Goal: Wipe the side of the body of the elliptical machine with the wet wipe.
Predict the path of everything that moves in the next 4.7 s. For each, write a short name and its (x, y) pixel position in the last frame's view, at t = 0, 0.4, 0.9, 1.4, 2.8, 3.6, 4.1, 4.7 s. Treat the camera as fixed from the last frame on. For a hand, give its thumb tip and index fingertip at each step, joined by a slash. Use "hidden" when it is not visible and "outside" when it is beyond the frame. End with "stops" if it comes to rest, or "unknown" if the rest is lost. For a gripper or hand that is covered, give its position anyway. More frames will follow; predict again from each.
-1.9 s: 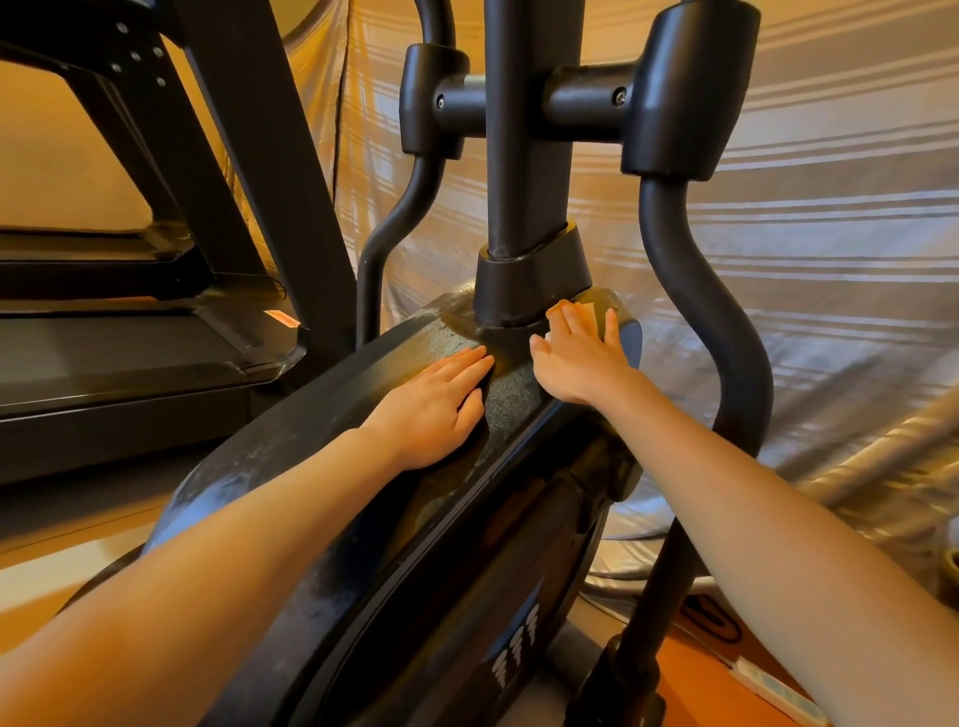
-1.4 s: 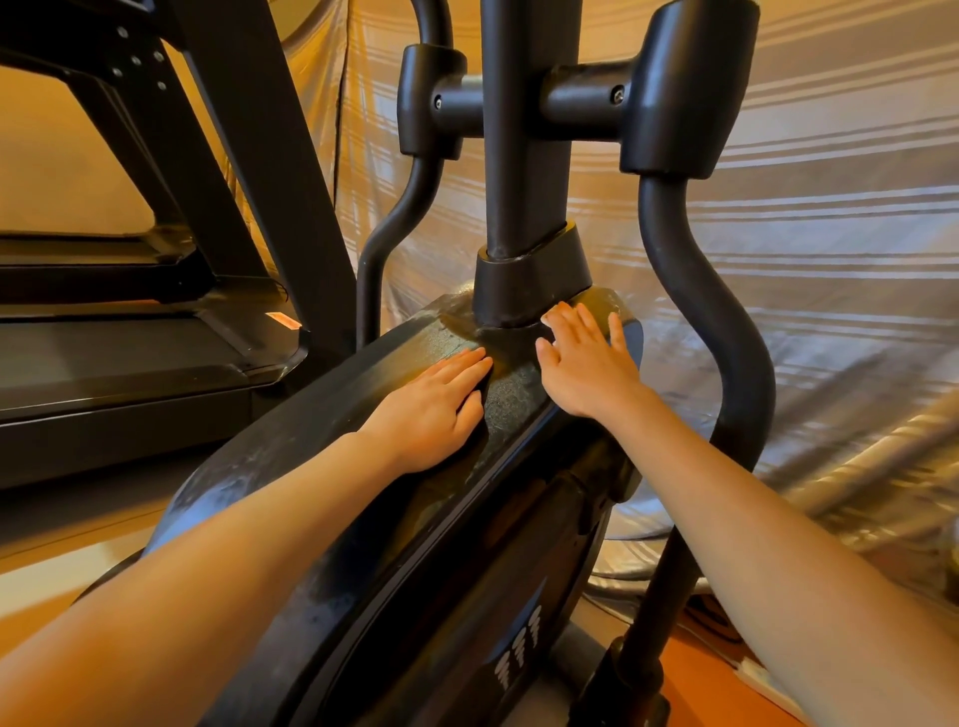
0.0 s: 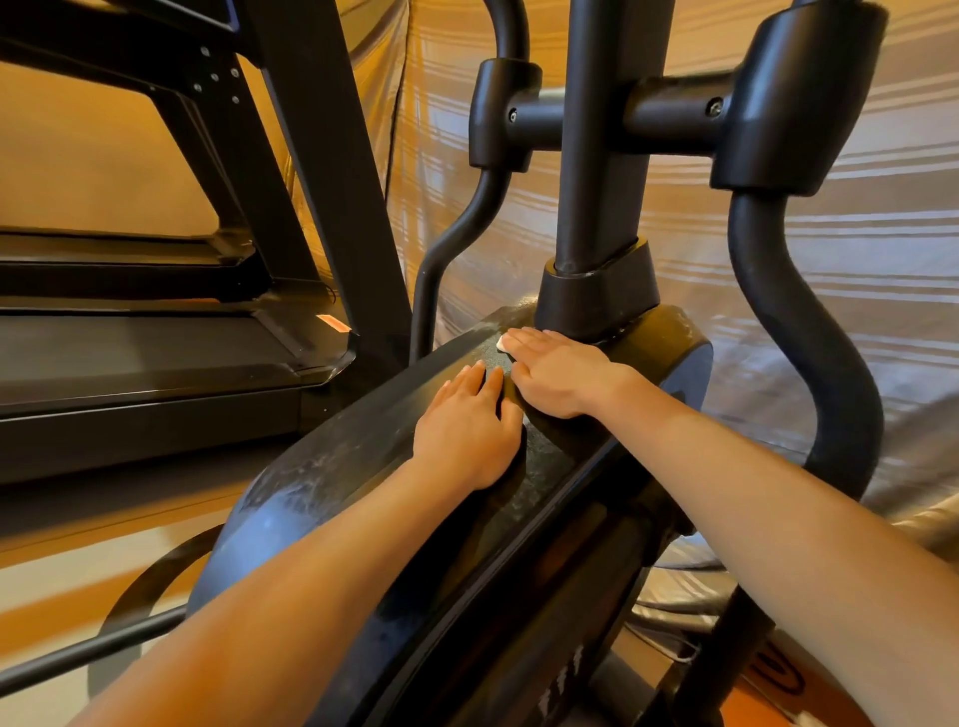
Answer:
small folded white wet wipe: (502, 345) (504, 348) (488, 327) (483, 330) (500, 396) (508, 474) (614, 592) (808, 654)
left hand: (513, 388)/(499, 353) (504, 395)/(495, 358) (483, 398)/(472, 363) (474, 399)/(467, 363) (464, 414)/(453, 379) (464, 469)/(452, 419) (588, 555)/(593, 489) (752, 638)/(748, 566)
right hand: (511, 358)/(499, 333) (516, 366)/(504, 334) (487, 340)/(496, 309) (486, 345)/(489, 318) (519, 414)/(494, 386) (540, 491)/(507, 465) (650, 611)/(614, 569) (869, 688)/(807, 631)

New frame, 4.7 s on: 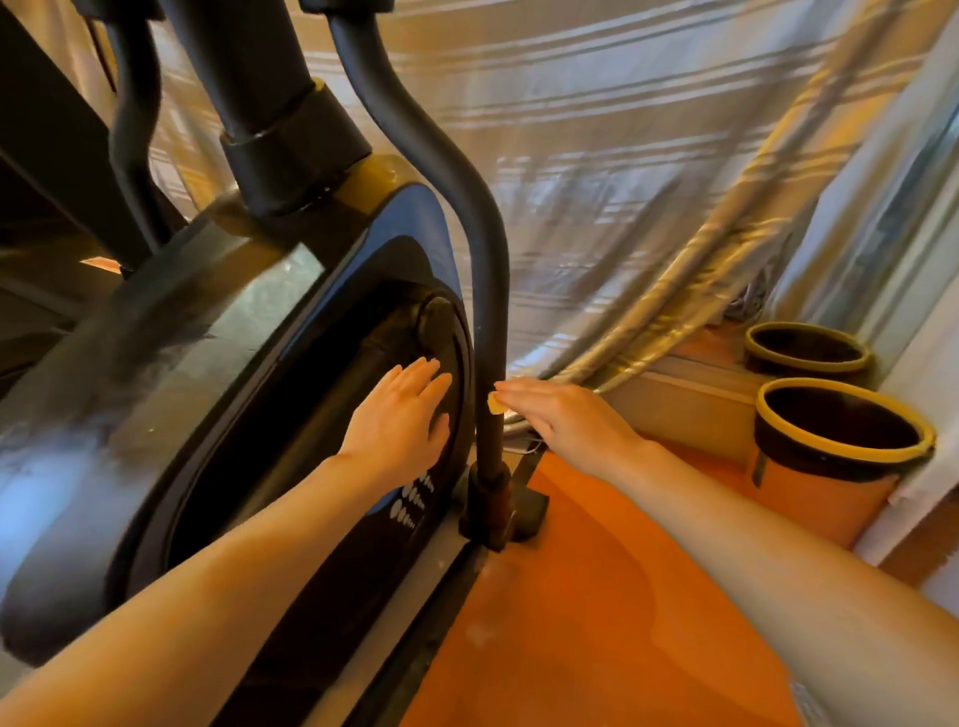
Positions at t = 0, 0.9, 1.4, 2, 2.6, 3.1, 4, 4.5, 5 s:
small folded white wet wipe: (496, 402) (500, 467) (479, 496) hidden hidden (465, 488) (472, 483) (464, 452) hidden
left hand: (453, 405)/(452, 358) (470, 524)/(459, 484) (461, 581)/(450, 537) (461, 570)/(449, 535) stops
right hand: (529, 407)/(496, 388) (524, 477)/(500, 460) (511, 510)/(480, 489) (503, 512)/(472, 484) (468, 507)/(452, 469) (504, 513)/(469, 479) (492, 479)/(477, 474) (484, 450)/(470, 443) (489, 455)/(465, 438)

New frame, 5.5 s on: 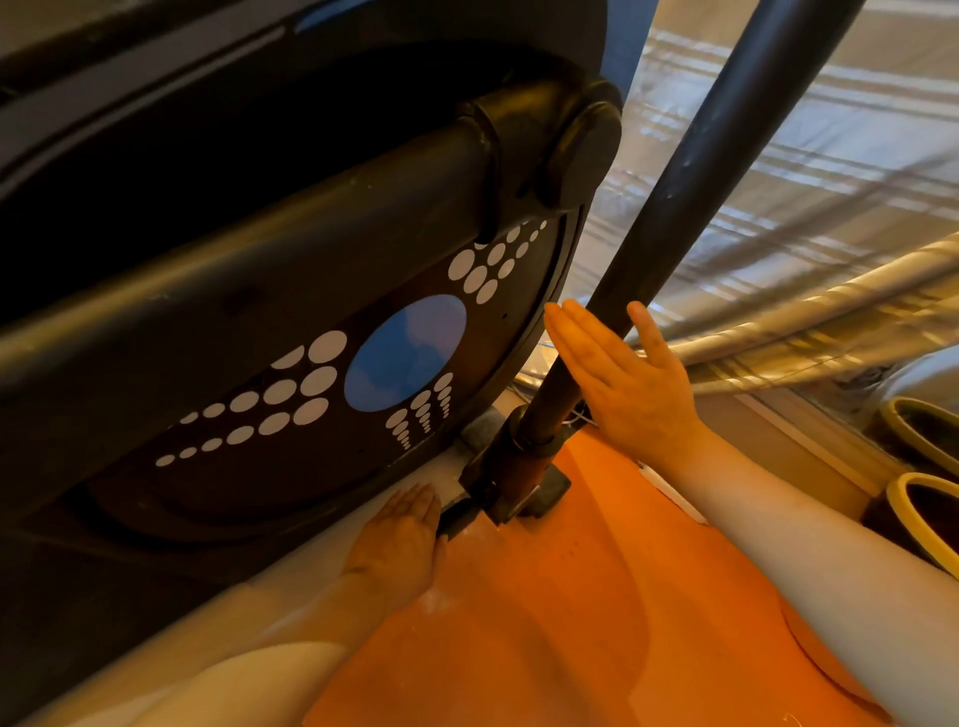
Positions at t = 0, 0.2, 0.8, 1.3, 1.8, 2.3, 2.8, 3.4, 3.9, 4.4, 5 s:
left hand: (448, 523)/(440, 475) (448, 522)/(441, 476) (447, 527)/(451, 471) (445, 545)/(470, 491) (431, 549)/(466, 499) (427, 550)/(459, 517) (422, 549)/(455, 513) (417, 546)/(455, 510) (507, 508)/(511, 464) (619, 336)/(585, 244) (580, 352)/(610, 233)
right hand: (592, 348)/(556, 308) (579, 357)/(554, 310) (560, 381)/(549, 313) (596, 310)/(596, 226) (649, 230)/(653, 119) (656, 217)/(658, 99) (640, 245)/(656, 138) (621, 265)/(648, 148) (696, 171)/(661, 120) (721, 150)/(704, 29) (733, 91)/outside

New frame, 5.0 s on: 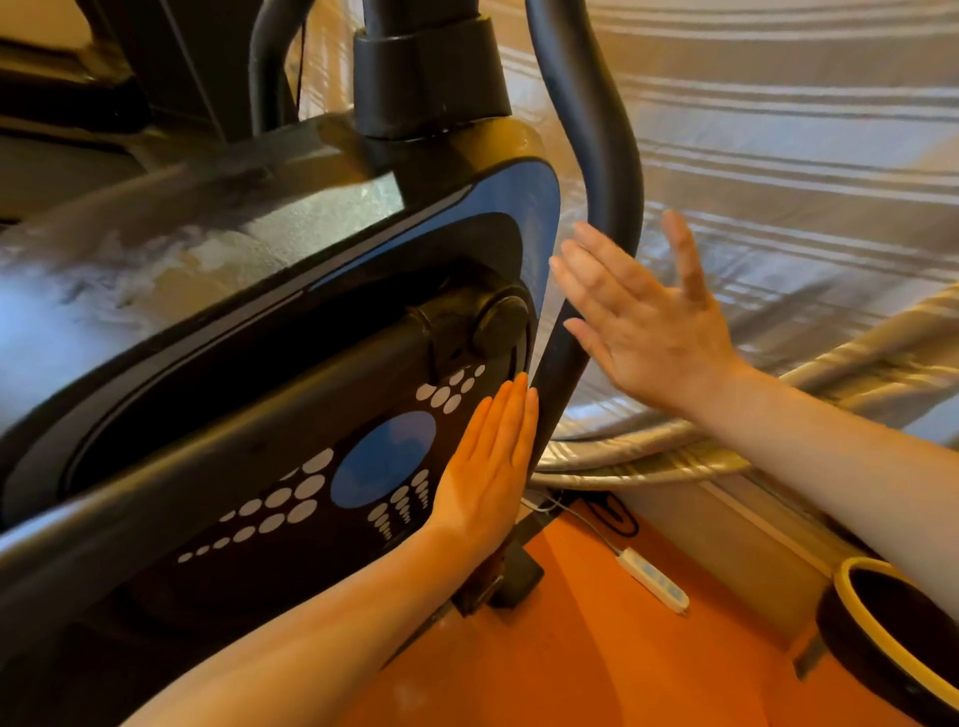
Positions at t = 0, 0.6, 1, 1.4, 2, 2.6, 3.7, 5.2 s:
small folded white wet wipe: (556, 265) (567, 247) (592, 191) (611, 141) hidden hidden hidden (578, 416)
left hand: (514, 462)/(517, 384) (529, 454)/(536, 374) (529, 437)/(548, 355) (513, 436)/(541, 356) (518, 415)/(546, 344) (519, 409)/(544, 341) (528, 408)/(547, 339) (513, 527)/(517, 466)
right hand: (573, 312)/(566, 248) (559, 312)/(570, 224) (565, 234)/(627, 151) (586, 177)/(643, 103) (566, 145)/(572, 62) (574, 148)/(557, 24) (571, 149)/(554, 42) (592, 453)/(568, 416)

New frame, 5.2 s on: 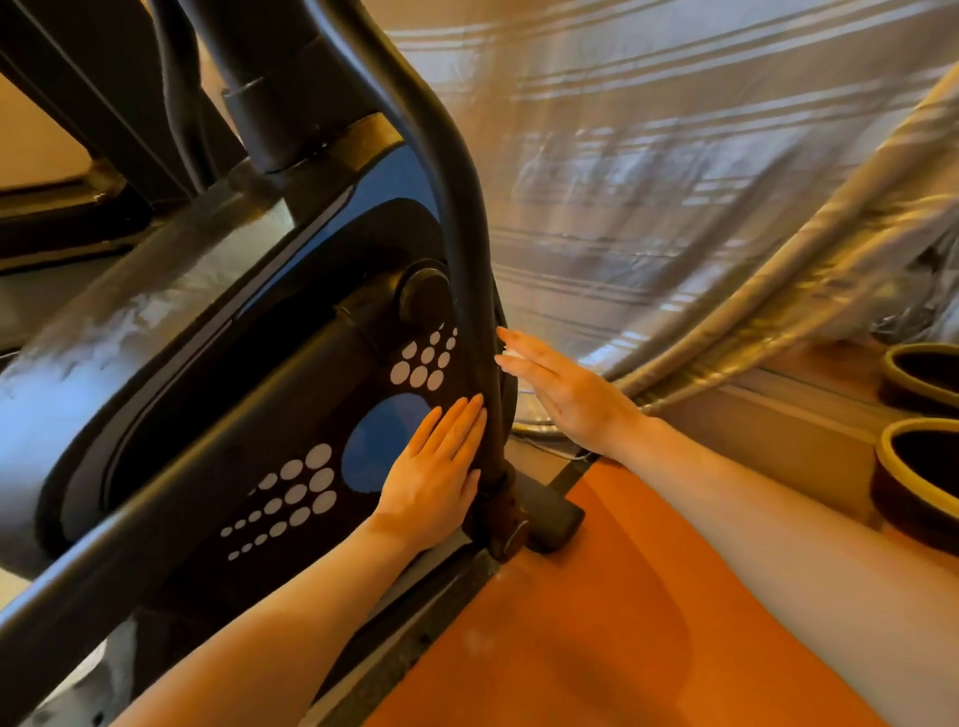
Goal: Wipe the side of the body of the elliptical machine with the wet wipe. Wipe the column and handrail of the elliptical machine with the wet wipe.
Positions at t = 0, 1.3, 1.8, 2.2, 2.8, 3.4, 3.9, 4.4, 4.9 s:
small folded white wet wipe: (511, 355) hidden hidden hidden hidden hidden hidden (466, 101) (415, 103)
left hand: (479, 467)/(478, 415) (662, 413)/(655, 402) (684, 376)/(677, 373) (688, 353)/(680, 346) (662, 266)/(642, 289) (573, 225)/(561, 221) (533, 170)/(513, 158) (462, 134)/(439, 121) (447, 170)/(406, 153)
right hand: (533, 385)/(501, 358) (710, 429)/(693, 408) (753, 399)/(732, 380) (763, 362)/(736, 346) (706, 247)/(678, 243) (619, 183)/(589, 183) (558, 124)/(530, 122) (472, 99)/(448, 95) (430, 108)/(401, 97)

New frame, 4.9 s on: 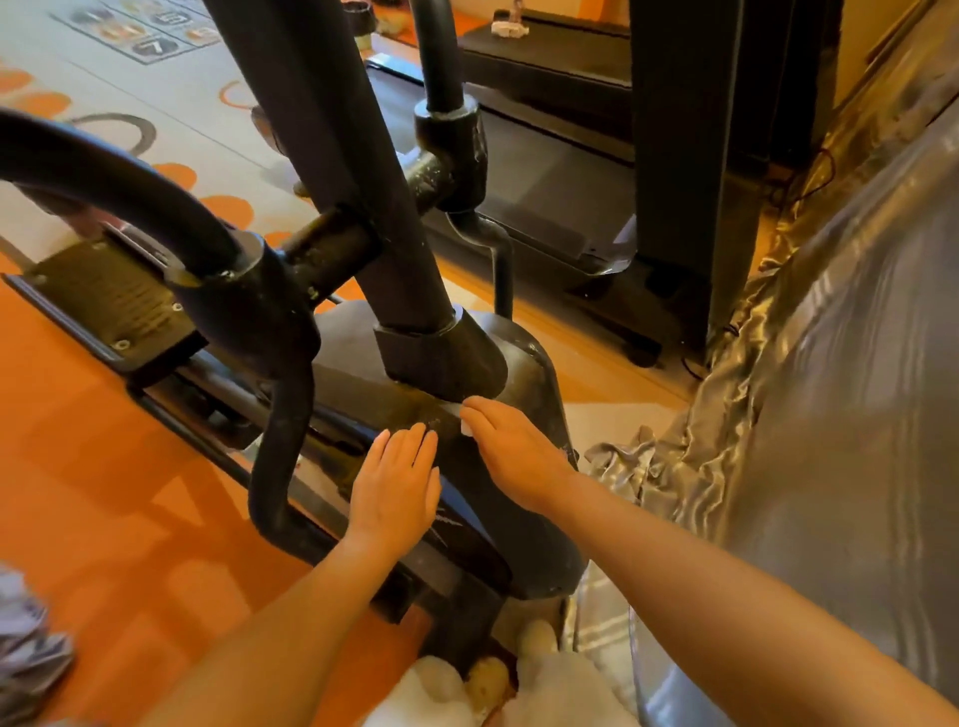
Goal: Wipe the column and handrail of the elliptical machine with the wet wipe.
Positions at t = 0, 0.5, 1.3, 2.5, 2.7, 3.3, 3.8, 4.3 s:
small folded white wet wipe: (466, 427) (433, 432) (390, 421) (401, 413) (413, 424) (426, 428) (447, 427) (496, 410)
left hand: (430, 484)/(422, 443) (398, 452)/(377, 397) (372, 442)/(366, 381) (380, 431)/(370, 384) (384, 433)/(370, 386) (403, 438)/(374, 393) (418, 446)/(380, 400) (443, 436)/(396, 402)
right hand: (478, 442)/(459, 414) (456, 449)/(427, 421) (402, 476)/(395, 411) (405, 464)/(414, 410) (424, 475)/(420, 415) (433, 477)/(428, 417) (452, 477)/(453, 414) (470, 446)/(501, 400)

